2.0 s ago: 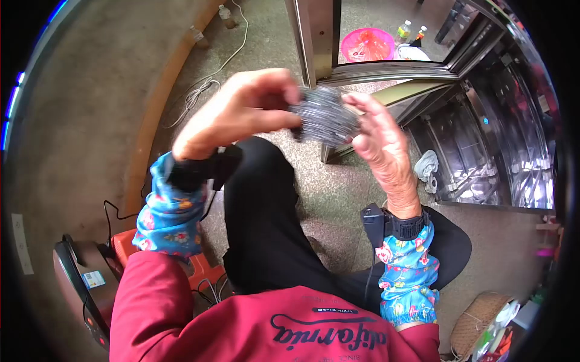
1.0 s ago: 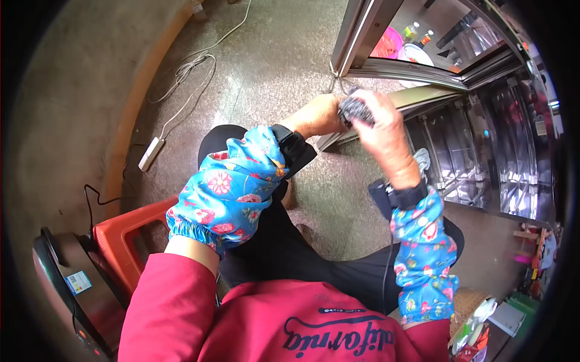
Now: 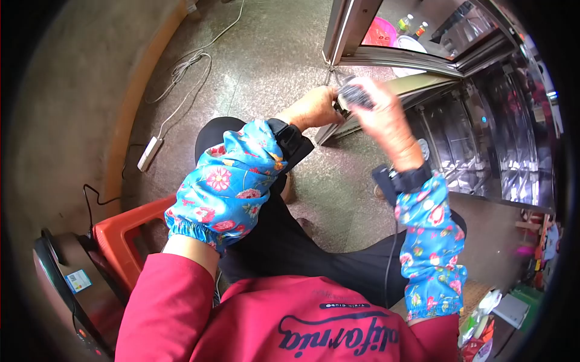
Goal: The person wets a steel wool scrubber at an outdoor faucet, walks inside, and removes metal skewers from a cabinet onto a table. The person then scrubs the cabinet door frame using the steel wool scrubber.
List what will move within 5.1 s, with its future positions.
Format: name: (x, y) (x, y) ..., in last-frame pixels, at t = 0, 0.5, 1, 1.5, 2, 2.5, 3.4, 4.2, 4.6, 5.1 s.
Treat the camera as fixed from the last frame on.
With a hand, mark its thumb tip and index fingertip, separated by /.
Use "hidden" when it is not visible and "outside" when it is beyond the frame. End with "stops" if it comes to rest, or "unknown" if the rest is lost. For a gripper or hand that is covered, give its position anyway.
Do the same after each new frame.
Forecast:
steel wool scrubber: (354, 97) (425, 121) (430, 118) (431, 104) (454, 91) (453, 93) (453, 92) (440, 98) (412, 109) (413, 112)
small gold-edged glass cabinet door: (399, 101) (402, 101) (402, 101) (402, 101) (411, 99) (411, 107) (415, 95) stops
left hand: (342, 123)/(350, 101) (403, 104)/(406, 88) (416, 140)/(410, 136) (356, 106)/(340, 83) (366, 105)/(358, 89) (369, 100)/(362, 84) (354, 97)/(347, 74) stops
right hand: (350, 104)/(354, 86) (449, 121)/(438, 103) (425, 131)/(434, 118) (421, 102)/(442, 97) (451, 86)/(457, 86) (451, 91)/(455, 89) (450, 89)/(454, 89) (438, 95)/(442, 93) (412, 106)/(415, 107) (411, 109)/(414, 109)

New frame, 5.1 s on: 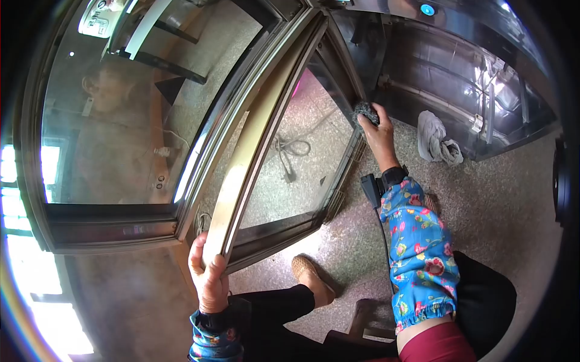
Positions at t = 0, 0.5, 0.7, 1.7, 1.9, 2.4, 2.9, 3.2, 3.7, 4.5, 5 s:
steel wool scrubber: (365, 114) (365, 123) (363, 117) (332, 63) (343, 91) (329, 73) (349, 88) (352, 89) (363, 119) (361, 130) (385, 193)
small gold-edged glass cabinet door: (290, 156) (289, 156) (292, 154) (282, 163) (284, 161) (280, 162) (283, 158) (286, 159) (288, 159) (282, 172) (269, 196)
right hand: (358, 116)/(365, 107) (359, 122)/(366, 113) (358, 120)/(363, 111) (325, 74)/(335, 58) (337, 96)/(345, 81) (322, 79)/(330, 64) (343, 88)/(349, 80) (346, 85)/(351, 79) (360, 121)/(367, 111) (354, 134)/(361, 125) (378, 193)/(384, 189)

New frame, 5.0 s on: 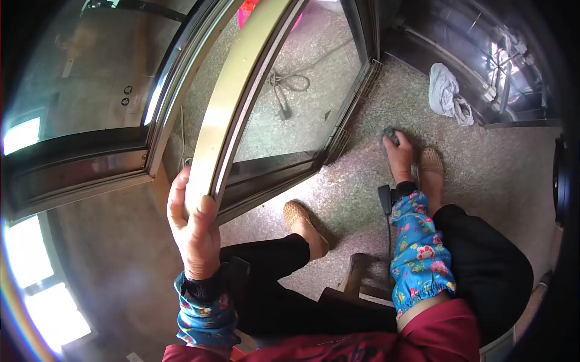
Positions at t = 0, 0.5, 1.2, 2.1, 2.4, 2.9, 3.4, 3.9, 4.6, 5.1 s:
small gold-edged glass cabinet door: (285, 100) (287, 96) (285, 102) (286, 109) (287, 113) (273, 170) (281, 160) (285, 151) (292, 131) (288, 134)
left hand: (200, 202)/(185, 169) (204, 203)/(188, 169) (205, 199)/(187, 165) (209, 200)/(199, 167) (223, 197)/(212, 165) (219, 202)/(208, 163) stops
right hand: (385, 136)/(391, 133) (367, 86)/(366, 89) (358, 112)/(358, 113) (351, 149)/(355, 146) (351, 171)/(351, 172) (349, 108)/(355, 100) (405, 226)/(408, 186) (410, 204)/(415, 172) (417, 205)/(423, 172) (421, 210)/(433, 186)

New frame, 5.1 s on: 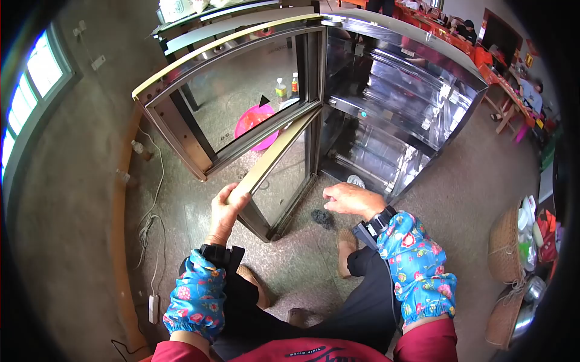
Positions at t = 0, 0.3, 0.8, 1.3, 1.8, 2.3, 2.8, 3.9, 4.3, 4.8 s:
light grey cloth: (356, 182) (356, 182) (356, 182) (356, 182) (356, 182) (356, 182) (356, 182) (356, 182) (355, 189) (321, 218)
left hand: (246, 196)/(239, 185) (247, 194)/(240, 185) (247, 194)/(239, 184) (246, 195)/(240, 185) (246, 195)/(239, 186) (246, 194)/(238, 185) (248, 194)/(241, 185) (255, 218)/(251, 209) stops
right hand: (328, 207)/(332, 201) (329, 208)/(331, 202) (329, 209)/(332, 203) (331, 209)/(334, 201) (340, 194)/(339, 162) (331, 209)/(329, 197) (273, 194)/(275, 201) (325, 167)/(326, 165) (354, 191)/(356, 180) (330, 214)/(329, 204)

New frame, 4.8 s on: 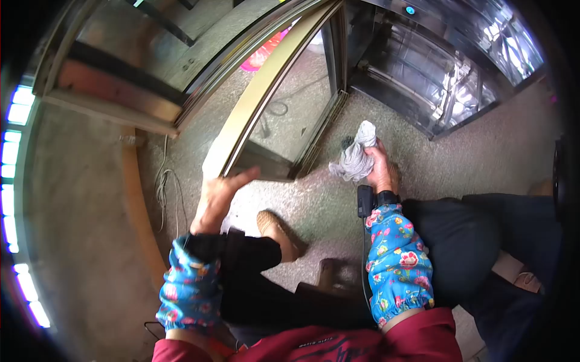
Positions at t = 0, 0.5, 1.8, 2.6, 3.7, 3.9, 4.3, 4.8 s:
small gold-edged glass cabinet door: (283, 109) (279, 130) (273, 121) (268, 111) (274, 113) (278, 112) (287, 101) (276, 124)
light grey cloth: (355, 155) (333, 207) (338, 206) stops
left hand: (257, 177)/(251, 158) (256, 174)/(249, 146) (256, 188)/(251, 170) (257, 179)/(242, 153) (258, 180)/(240, 150) (258, 184)/(242, 156) (259, 180)/(244, 155) (257, 179)/(249, 158)
right hand: (367, 149)/(365, 134) (335, 203)/(338, 192) (349, 142)/(349, 134) (259, 157)/(227, 134) (248, 52)/(264, 44) (277, 23)/(297, 20) (334, 9)/(345, 18) (351, 154)/(352, 154)

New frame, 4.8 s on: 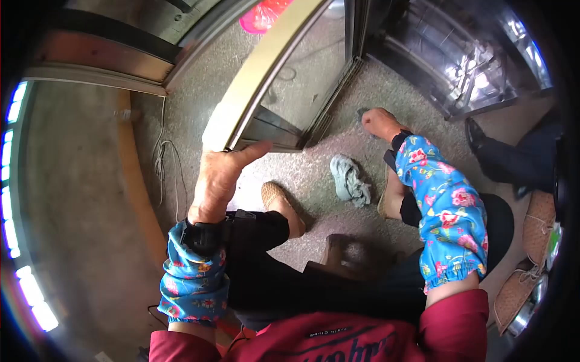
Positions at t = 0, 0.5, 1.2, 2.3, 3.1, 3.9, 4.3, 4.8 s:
steel wool scrubber: (364, 116) (364, 116) (351, 115) (309, 148) (311, 151) (318, 140) (321, 137) (316, 153)
small gold-edged glass cabinet door: (295, 81) (295, 83) (296, 81) (298, 82) (298, 84) (303, 85) stops
left hand: (269, 147)/(258, 122) (270, 145)/(259, 125) (265, 142)/(257, 123) (259, 142)/(274, 129) (262, 148)/(269, 135) (272, 143)/(278, 129) (277, 142)/(279, 134) (268, 143)/(283, 132)
right hand: (367, 124)/(367, 124) (348, 153)/(351, 154) (342, 116)/(348, 109) (298, 137)/(297, 134) (309, 142)/(306, 140) (313, 144)/(314, 139) (315, 141)/(315, 138) (305, 149)/(305, 143)

